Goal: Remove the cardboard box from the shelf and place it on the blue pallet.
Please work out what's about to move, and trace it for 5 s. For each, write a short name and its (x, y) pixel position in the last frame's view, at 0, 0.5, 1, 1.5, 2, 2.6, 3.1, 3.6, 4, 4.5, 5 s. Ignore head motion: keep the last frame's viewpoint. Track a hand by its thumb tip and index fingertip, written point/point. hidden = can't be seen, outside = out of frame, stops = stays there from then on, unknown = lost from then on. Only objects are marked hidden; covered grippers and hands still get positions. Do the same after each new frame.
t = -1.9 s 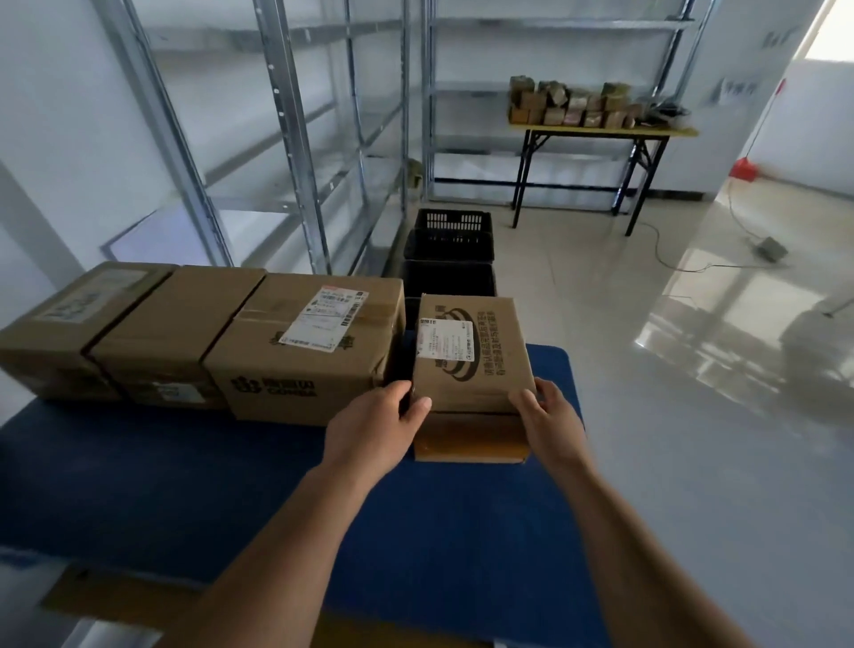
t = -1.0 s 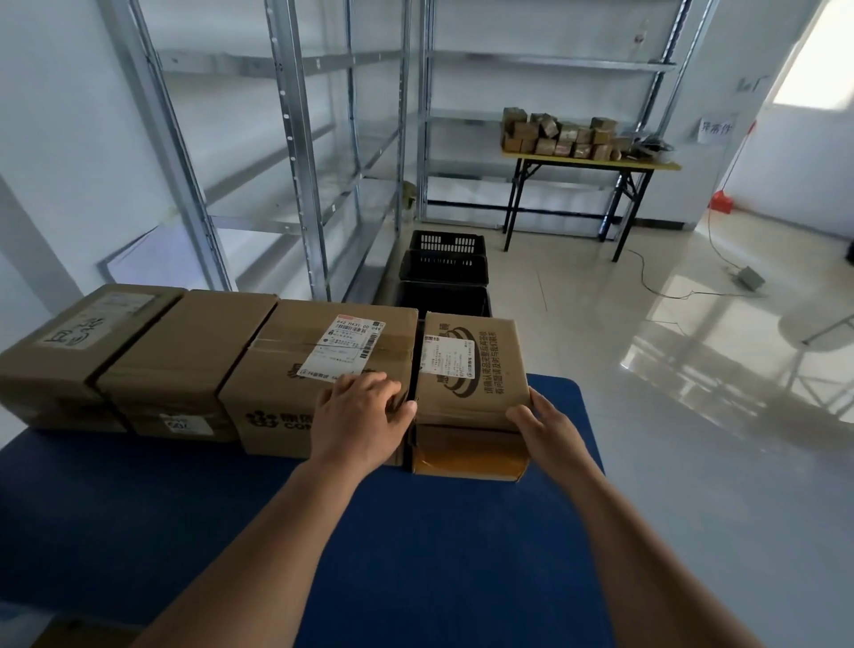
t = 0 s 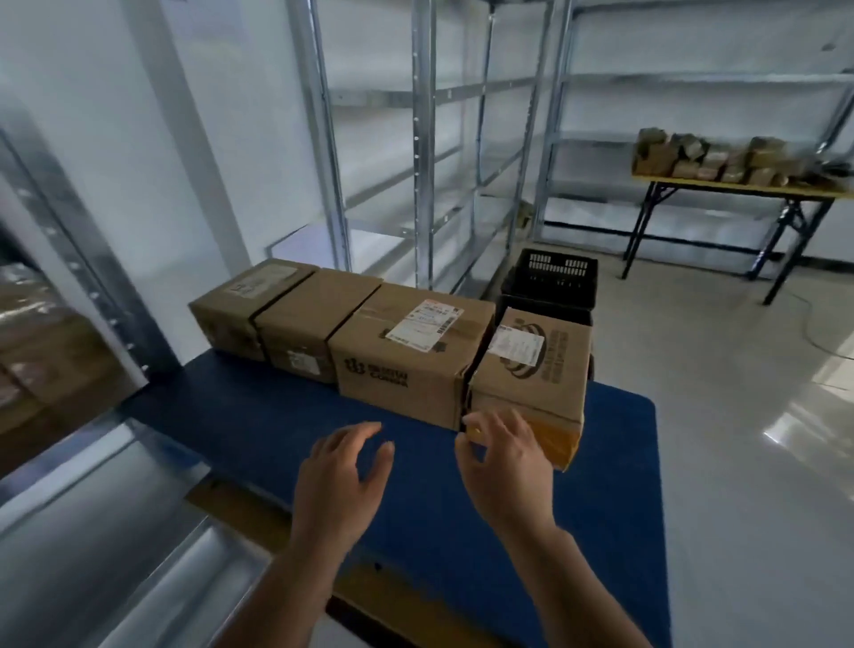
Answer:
left hand: (389, 440)/(380, 417) outside/(15, 616) unknown
right hand: (463, 428)/(464, 416) (158, 581)/(175, 549) unknown

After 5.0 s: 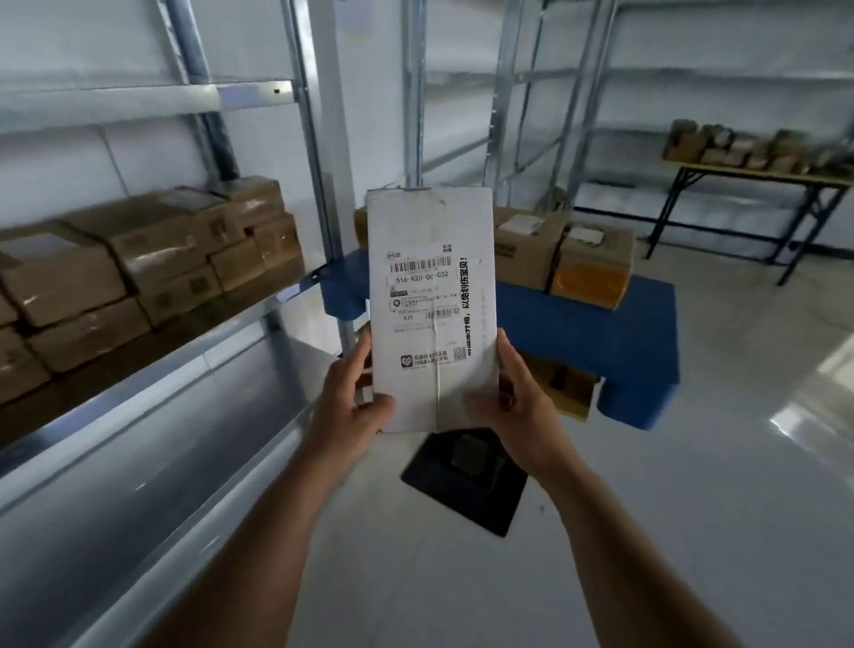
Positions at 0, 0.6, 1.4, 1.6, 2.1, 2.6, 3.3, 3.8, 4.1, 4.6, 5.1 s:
white and pink box: (434, 310) (592, 280) (665, 315) (640, 317) (620, 334) (621, 333) (614, 336) (622, 327) (622, 327) (622, 327) hidden
left hand: (393, 394)/(373, 323) (551, 310)/(537, 255) (658, 286)/(645, 261) (648, 284)/(635, 267) (640, 259)/(630, 246) (631, 263)/(625, 253) (625, 254)/(618, 240) (591, 249)/(573, 232) (549, 262)/(523, 244) (430, 304)/(388, 282) (150, 481)/(23, 483)
right hand: (469, 398)/(499, 323) (612, 334)/(648, 279) (715, 315)/(723, 286) (699, 306)/(705, 285) (702, 275)/(692, 281) (689, 276)/(680, 268) (684, 263)/(684, 267) (621, 247)/(613, 237) (575, 258)/(566, 248) (450, 296)/(439, 278) (176, 447)/(163, 408)

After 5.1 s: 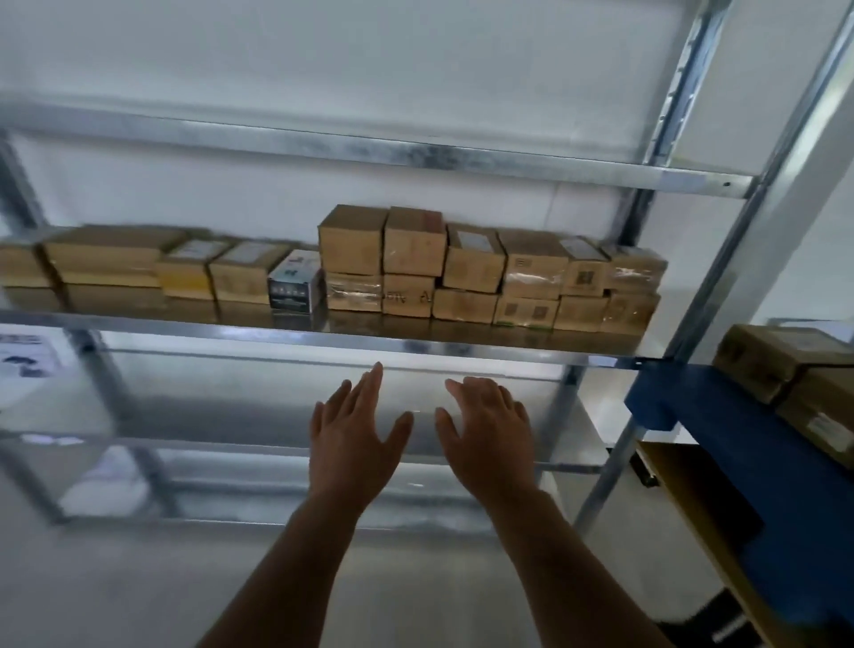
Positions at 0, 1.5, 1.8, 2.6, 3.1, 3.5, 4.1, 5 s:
plain brown box: (352, 239) (352, 239) (352, 234) (332, 239) (392, 261) (502, 295) (648, 339) (705, 386)
left hand: (412, 411)/(374, 362) (320, 222)/(315, 225) (326, 221)/(328, 232) (298, 266)/(297, 231) (350, 289)/(349, 248) (445, 311)/(448, 289) (585, 324)/(586, 303) (661, 344)/(672, 335)
right hand: (436, 404)/(450, 376) (380, 225)/(383, 246) (372, 225)/(378, 246) (347, 267)/(351, 234) (404, 298)/(418, 265) (501, 328)/(528, 301) (633, 367)/(675, 350) (673, 377)/(722, 377)

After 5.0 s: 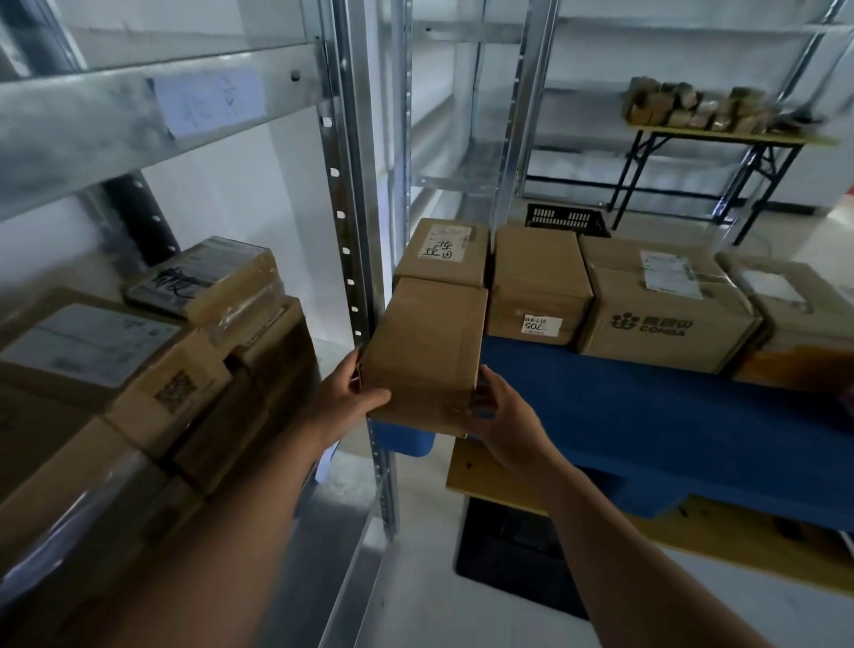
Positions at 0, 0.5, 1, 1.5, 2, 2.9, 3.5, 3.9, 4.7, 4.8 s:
plain brown box: (424, 354) (418, 352) (421, 347) (406, 339) stops
left hand: (394, 384)/(377, 348) (385, 393)/(380, 396) (372, 394)/(364, 406) (364, 479)/(339, 450) outside unknown
right hand: (449, 415)/(473, 362) (448, 411)/(456, 384) (452, 408)/(457, 382) (470, 455)/(464, 445) outside/(326, 647) unknown

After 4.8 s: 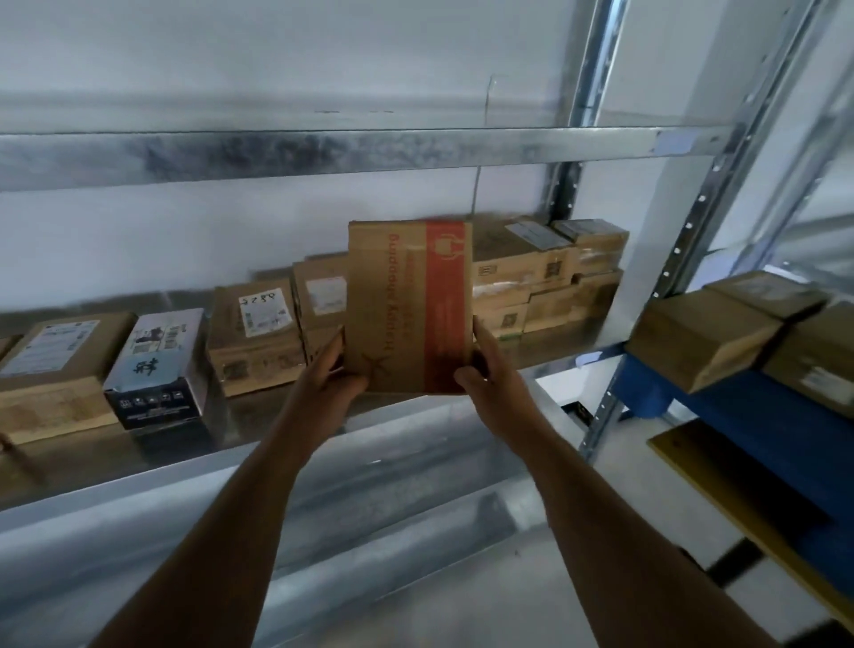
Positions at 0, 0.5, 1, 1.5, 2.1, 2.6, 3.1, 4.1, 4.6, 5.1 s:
brown box with red stripe: (408, 307) (615, 357) (815, 405) (829, 416) (779, 390) (783, 391) (770, 394) stops
left hand: (367, 376)/(370, 325) (578, 420)/(584, 365) (754, 435)/(755, 385) (782, 395)/(772, 372) (743, 354)/(742, 336) (734, 358)/(742, 343) (736, 352)/(749, 327) (572, 369)/(548, 340) (449, 332)/(423, 310) (404, 254)/(400, 269)
right hand: (457, 370)/(450, 327) (670, 442)/(689, 374) outside outside (816, 397)/(848, 403) (819, 395)/outside (823, 396)/outside (608, 360)/(606, 344) (498, 314)/(493, 306) (447, 259)/(459, 258)

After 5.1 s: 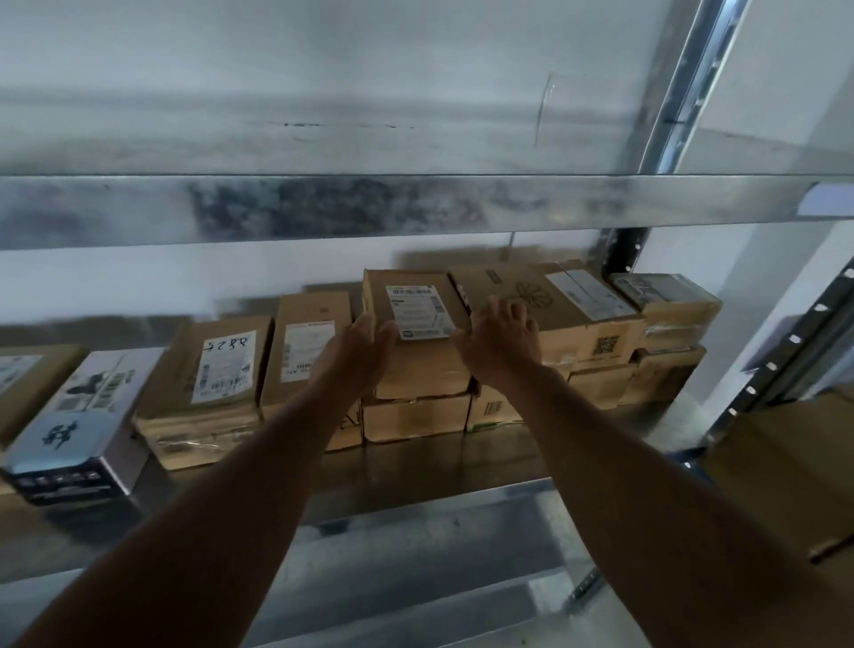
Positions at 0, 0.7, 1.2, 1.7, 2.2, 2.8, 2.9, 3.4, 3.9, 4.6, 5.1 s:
small brown box with white shipping label: (416, 331) (391, 329) (388, 324) (440, 407) (691, 560) outside outside outside outside outside outside
left hand: (394, 321)/(389, 336) (355, 329)/(359, 327) (349, 355)/(352, 318) (387, 491)/(385, 425) outside/(603, 550) outside outside outside outside outside outside
right hand: (456, 326)/(475, 323) (424, 334)/(436, 324) (423, 361)/(424, 315) (502, 484)/(499, 412) outside outside outside outside outside outside outside

